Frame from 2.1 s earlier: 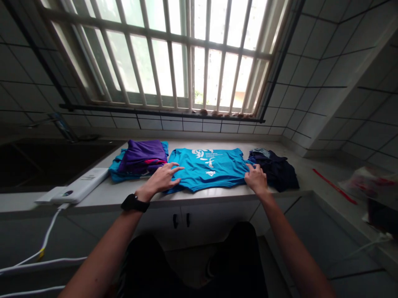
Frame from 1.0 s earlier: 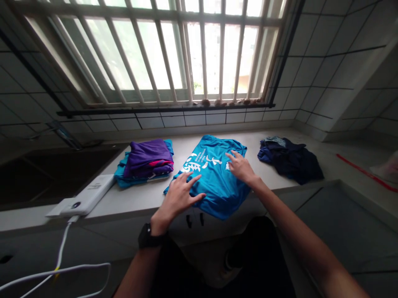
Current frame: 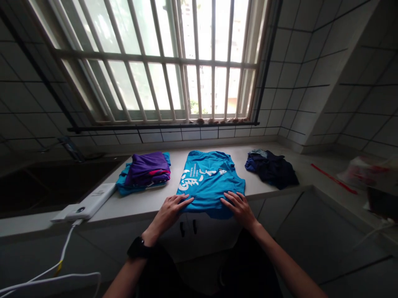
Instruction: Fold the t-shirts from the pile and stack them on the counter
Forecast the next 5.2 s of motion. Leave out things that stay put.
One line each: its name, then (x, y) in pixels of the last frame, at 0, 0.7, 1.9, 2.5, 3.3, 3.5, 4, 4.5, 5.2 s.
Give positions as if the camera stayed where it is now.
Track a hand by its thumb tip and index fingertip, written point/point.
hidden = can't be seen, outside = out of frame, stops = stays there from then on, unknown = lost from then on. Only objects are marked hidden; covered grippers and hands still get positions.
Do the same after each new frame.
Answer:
turquoise t-shirt with white print: (210, 182) (209, 191) (201, 179) (206, 178) (204, 180) (204, 179) (204, 178) (205, 178) (206, 188)
left hand: (179, 207)/(193, 200) (182, 202)/(183, 201) (189, 179)/(187, 168) (193, 181)/(188, 174) (193, 184)/(186, 180) (193, 184)/(186, 181) (192, 187)/(186, 181) (192, 187)/(186, 182) (181, 212)/(195, 205)
right hand: (233, 205)/(220, 201) (247, 204)/(230, 194) (208, 171)/(204, 167) (192, 203)/(189, 189) (190, 205)/(190, 204) (193, 200)/(191, 201) (193, 201)/(192, 201) (193, 202)/(192, 202) (227, 208)/(222, 210)

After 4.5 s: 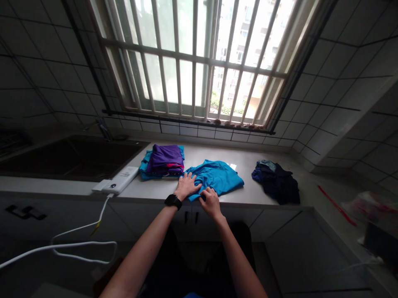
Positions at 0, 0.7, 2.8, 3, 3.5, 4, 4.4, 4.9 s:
turquoise t-shirt with white print: (213, 178) (213, 186) hidden hidden hidden hidden (163, 158) (164, 158)
dark navy garment with gray patterned panel: (278, 181) (278, 181) (278, 181) (278, 181) (278, 181) (275, 180) (273, 170) (233, 132)
left hand: (200, 183)/(195, 177) (189, 203)/(200, 199) unknown
right hand: (199, 197)/(198, 197) (228, 209)/(224, 210) (213, 181)/(209, 181) (214, 181)/(210, 181) (213, 179)/(211, 179) (268, 174)/(270, 171) (279, 137)/(278, 137) (269, 81)/(260, 87)

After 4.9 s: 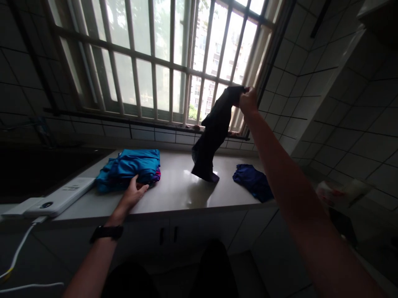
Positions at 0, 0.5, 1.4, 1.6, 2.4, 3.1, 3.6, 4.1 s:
dark navy garment with gray patterned panel: (213, 135) (180, 196) (186, 199) stops
right hand: (242, 89)/(234, 94) (213, 154)/(213, 151) (209, 181)/(207, 180) (205, 195)/(205, 181) (213, 182)/(210, 184) (211, 185)/(205, 178) (208, 185)/(205, 187) (207, 184)/(205, 186)

